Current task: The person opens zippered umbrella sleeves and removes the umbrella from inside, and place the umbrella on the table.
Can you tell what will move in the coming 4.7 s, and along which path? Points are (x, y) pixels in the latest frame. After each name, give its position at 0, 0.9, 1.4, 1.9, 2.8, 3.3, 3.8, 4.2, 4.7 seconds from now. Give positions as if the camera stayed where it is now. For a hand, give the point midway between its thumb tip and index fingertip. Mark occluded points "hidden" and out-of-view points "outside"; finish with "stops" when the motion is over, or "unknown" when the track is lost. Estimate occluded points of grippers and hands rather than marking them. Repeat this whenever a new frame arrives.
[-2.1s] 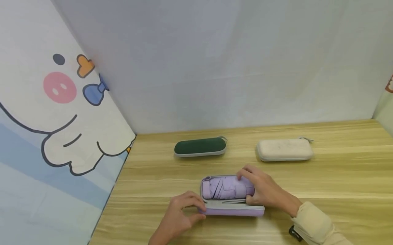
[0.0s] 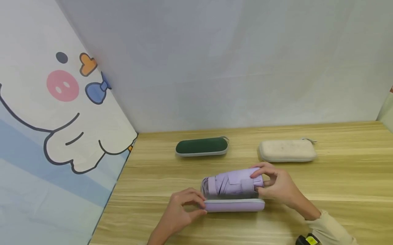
lilac zippered umbrella case: (233, 201) (232, 194) (232, 193) (232, 193) (231, 190) (231, 191) (233, 207) stops
lilac folded umbrella: (234, 183) (296, 179) (305, 188) (303, 190) stops
left hand: (203, 205) (203, 202) (203, 200) (202, 196) (204, 183) (204, 180) (206, 189) (206, 185) (194, 166)
right hand: (249, 181) (309, 180) (319, 188) (314, 188) (312, 190) (306, 177) (290, 168) (278, 163) (267, 151)

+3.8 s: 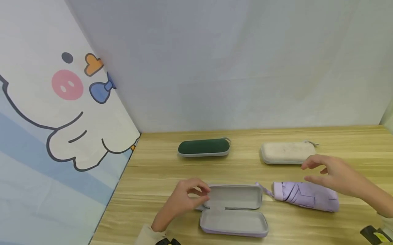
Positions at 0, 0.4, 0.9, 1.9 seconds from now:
left hand: (206, 191) (206, 186) (195, 166) (185, 147)
right hand: (294, 171) (281, 166) (270, 153) (241, 140)

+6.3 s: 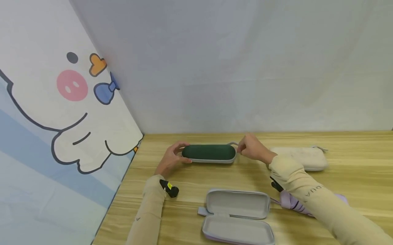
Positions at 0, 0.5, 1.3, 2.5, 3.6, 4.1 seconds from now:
right hand: (235, 149) (235, 151) (236, 156) (233, 160) (226, 162) (223, 162)

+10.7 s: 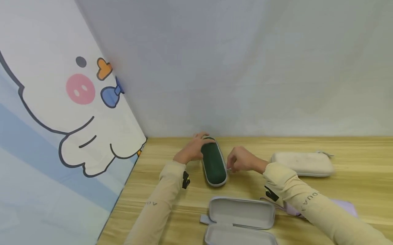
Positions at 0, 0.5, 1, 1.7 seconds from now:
left hand: (205, 146) (202, 152) (201, 157) (197, 160)
right hand: (227, 166) (232, 163) (232, 161) (231, 157)

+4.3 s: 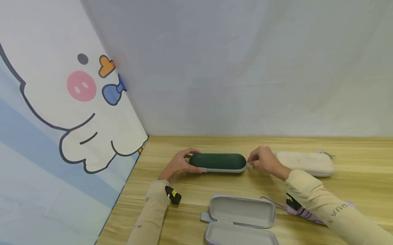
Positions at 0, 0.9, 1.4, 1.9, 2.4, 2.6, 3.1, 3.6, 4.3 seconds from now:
right hand: (244, 161) (244, 166) (243, 168) (240, 169) (237, 170) (237, 170) (235, 170) (227, 170) (220, 169)

